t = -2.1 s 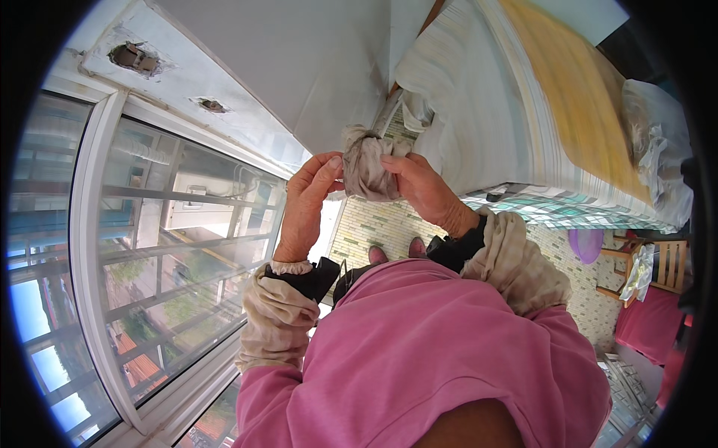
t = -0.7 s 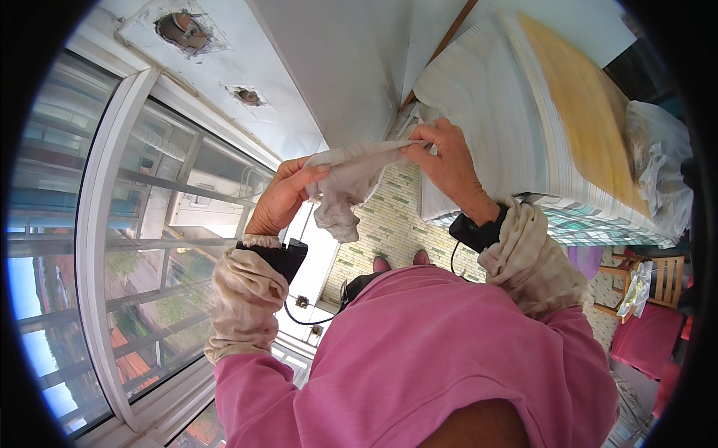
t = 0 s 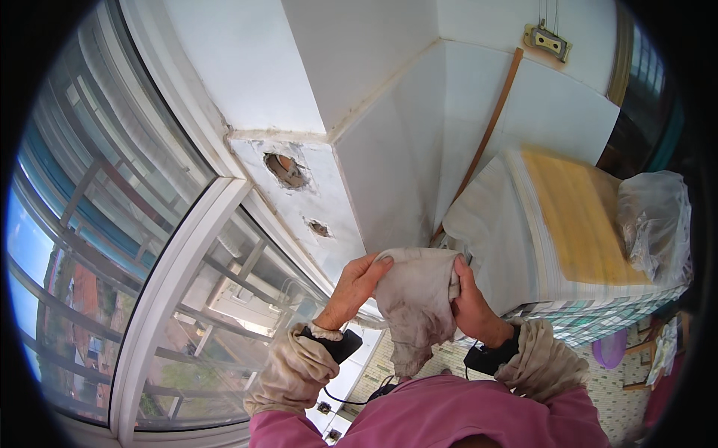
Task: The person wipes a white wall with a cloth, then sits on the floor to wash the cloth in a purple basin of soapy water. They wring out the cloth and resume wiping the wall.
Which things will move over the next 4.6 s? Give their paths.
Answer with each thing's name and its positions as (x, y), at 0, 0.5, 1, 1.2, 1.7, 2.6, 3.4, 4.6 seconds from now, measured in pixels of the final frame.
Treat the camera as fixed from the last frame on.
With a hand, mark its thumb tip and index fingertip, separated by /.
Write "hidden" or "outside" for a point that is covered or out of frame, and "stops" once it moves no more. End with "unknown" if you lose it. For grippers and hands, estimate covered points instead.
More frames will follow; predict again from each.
dirty beige cloth: (416, 300) (446, 171) (357, 133) (340, 110) (405, 102) (450, 85) (444, 54) (437, 93)
left hand: (388, 259)/(397, 267) (377, 245)/(382, 251) (359, 233)/(366, 231) (351, 208)/(353, 201) (389, 207)/(385, 194) (384, 209)/(376, 203) (385, 225)/(375, 210) (386, 227)/(385, 215)
right hand: (461, 255)/(418, 262) (479, 106)/(454, 121) (349, 150)/(344, 130) (362, 143)/(345, 129) (397, 92)/(390, 79) (467, 58)/(460, 56) (441, 40)/(443, 39) (421, 58)/(430, 64)

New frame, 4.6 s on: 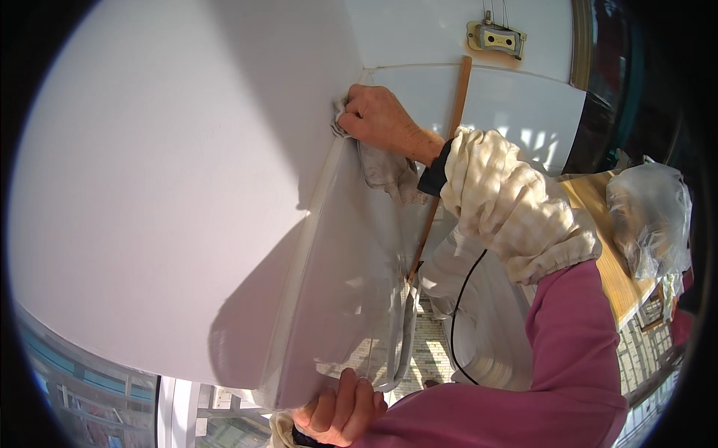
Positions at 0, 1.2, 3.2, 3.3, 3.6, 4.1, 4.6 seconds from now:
dirty beige cloth: (379, 162) (416, 227) (367, 102) (368, 100) (373, 95) (379, 93) (383, 116)
left hand: (368, 393)/(363, 383) (362, 369)/(355, 365) (352, 400)/(344, 388) (353, 401)/(345, 389) (353, 401)/(342, 388) (350, 406)/(341, 393) (369, 414)/(352, 394)
right hand: (346, 120)/(360, 121) (429, 199)/(419, 198) (366, 85)/(366, 88) (366, 82)/(368, 85) (365, 69)/(373, 74) (361, 60)/(367, 63) (362, 78)/(367, 78)

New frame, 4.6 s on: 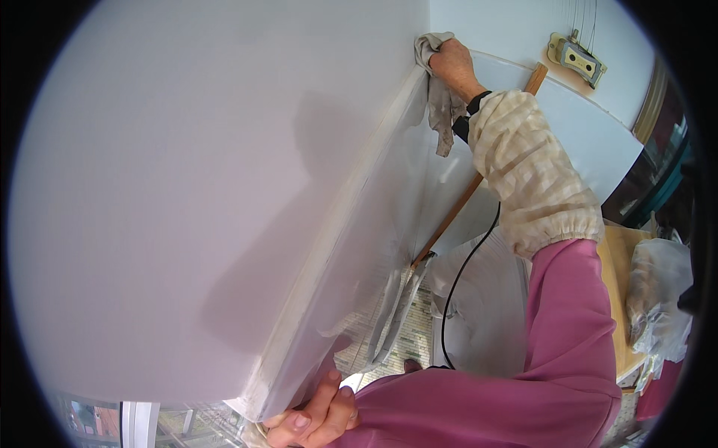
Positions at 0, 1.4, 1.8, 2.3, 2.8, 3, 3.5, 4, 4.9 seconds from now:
dirty beige cloth: (439, 95) (266, 436) (261, 398) (279, 413) (296, 404) (292, 407) (293, 406) (247, 383) (145, 263)
left hand: (349, 420)/(336, 395) (354, 437)/(345, 436) (289, 443)/(279, 435) (256, 412)/(234, 398) (263, 394)/(271, 392) (259, 398)/(264, 391) (282, 397)/(288, 382) (220, 373)/(232, 350) (143, 273)/(138, 260)
right hand: (428, 50)/(434, 51) (268, 432)/(238, 431) (281, 399)/(252, 380) (267, 376)/(251, 390) (291, 370)/(285, 383) (293, 382)/(296, 386) (292, 395)/(284, 392) (266, 400)/(269, 367) (403, 370)/(396, 365)

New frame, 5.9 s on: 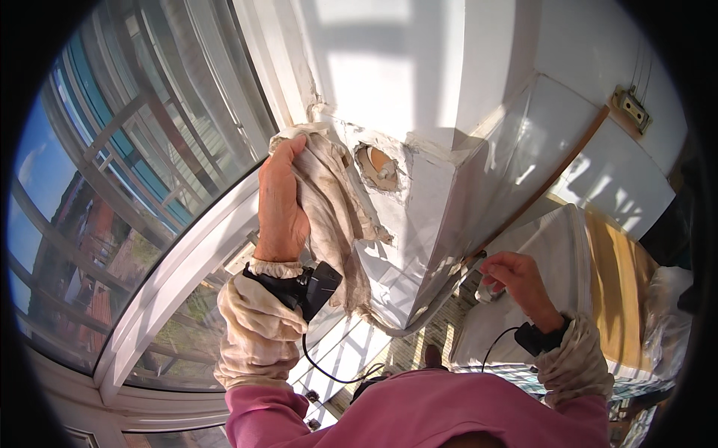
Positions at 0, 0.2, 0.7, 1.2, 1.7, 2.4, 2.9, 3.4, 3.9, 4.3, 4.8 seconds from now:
dirty beige cloth: (331, 202) (303, 101) (392, 119) (497, 285) (487, 266) (471, 285) (331, 184) (333, 95) (451, 220) (343, 188) (329, 182)
left hand: (296, 138)/(311, 131) (311, 99)/(313, 92) (402, 146)/(400, 134) (484, 228)/(498, 223) (452, 229)/(468, 225) (445, 277)/(457, 251) (297, 170)/(300, 155) (340, 112)/(341, 104) (453, 248)/(461, 225) (346, 190)/(342, 185) (339, 193)/(337, 182)
right hand: (491, 267)/(485, 269) (491, 270)/(485, 272) (485, 270)/(478, 274) (526, 230)/(500, 240) (519, 245)/(511, 237) (512, 249)/(499, 257) (521, 242)/(502, 260) (524, 242)/(504, 258) (524, 240)/(507, 253) (526, 239)/(509, 253) (521, 242)/(504, 257)

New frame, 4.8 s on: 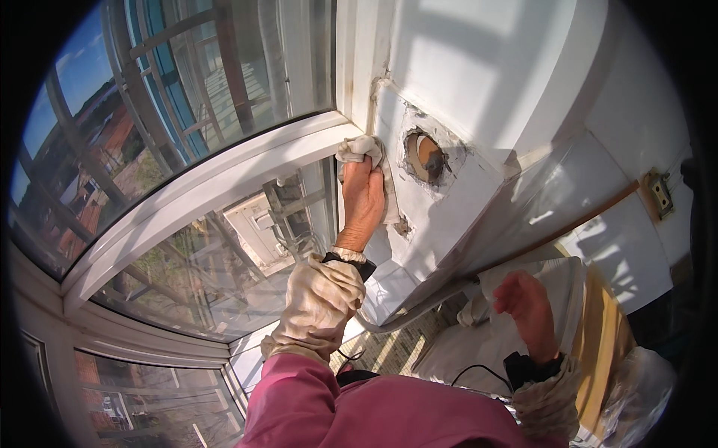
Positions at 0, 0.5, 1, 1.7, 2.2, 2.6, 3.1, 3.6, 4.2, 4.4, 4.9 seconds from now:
dirty beige cloth: (366, 157) (418, 288) (480, 299) (501, 280) (501, 283) (493, 285) (496, 301) (491, 309) (482, 277) (497, 282) (544, 260)
left hand: (373, 170)/(373, 160) (389, 259)/(417, 252) (518, 270)/(523, 260) (470, 268)/(472, 263) (478, 306)/(485, 275) (497, 259)/(499, 257) (515, 239)/(513, 237) (493, 287)/(493, 288) (468, 248)/(486, 249) (481, 262)/(492, 253) (522, 231)/(538, 231)
right hand: (528, 273)/(508, 282) (506, 283)/(494, 292) (504, 283)/(494, 265) (557, 251)/(518, 244) (556, 251)/(513, 249) (545, 248)/(504, 253) (549, 252)/(519, 273) (540, 250)/(511, 273) (516, 258)/(500, 272) (515, 259)/(505, 253) (562, 292)/(574, 266)

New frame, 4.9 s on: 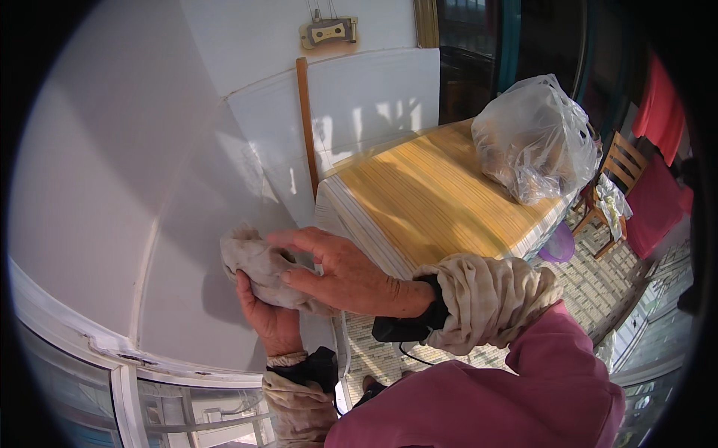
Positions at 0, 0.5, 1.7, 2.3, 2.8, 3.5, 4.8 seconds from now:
dirty beige cloth: (266, 269) (275, 211) (240, 117) (225, 81) (279, 65) (239, 83) (263, 79)
long wooden stick: (307, 134) (307, 134) (307, 134) (307, 134) (307, 134) (307, 134) (259, 136)
left hand: (235, 275)/(251, 247) (236, 205)/(254, 188) (258, 105)/(258, 103) (240, 85)/(234, 86) (287, 69)/(283, 71) (235, 92)/(233, 94) (276, 74)/(265, 76)
right hand: (294, 277)/(280, 242) (373, 181)/(359, 180) (375, 108)/(330, 123) (447, 127)/(414, 128) (477, 152)/(456, 147) (468, 157)/(450, 157) (462, 167)/(449, 171)

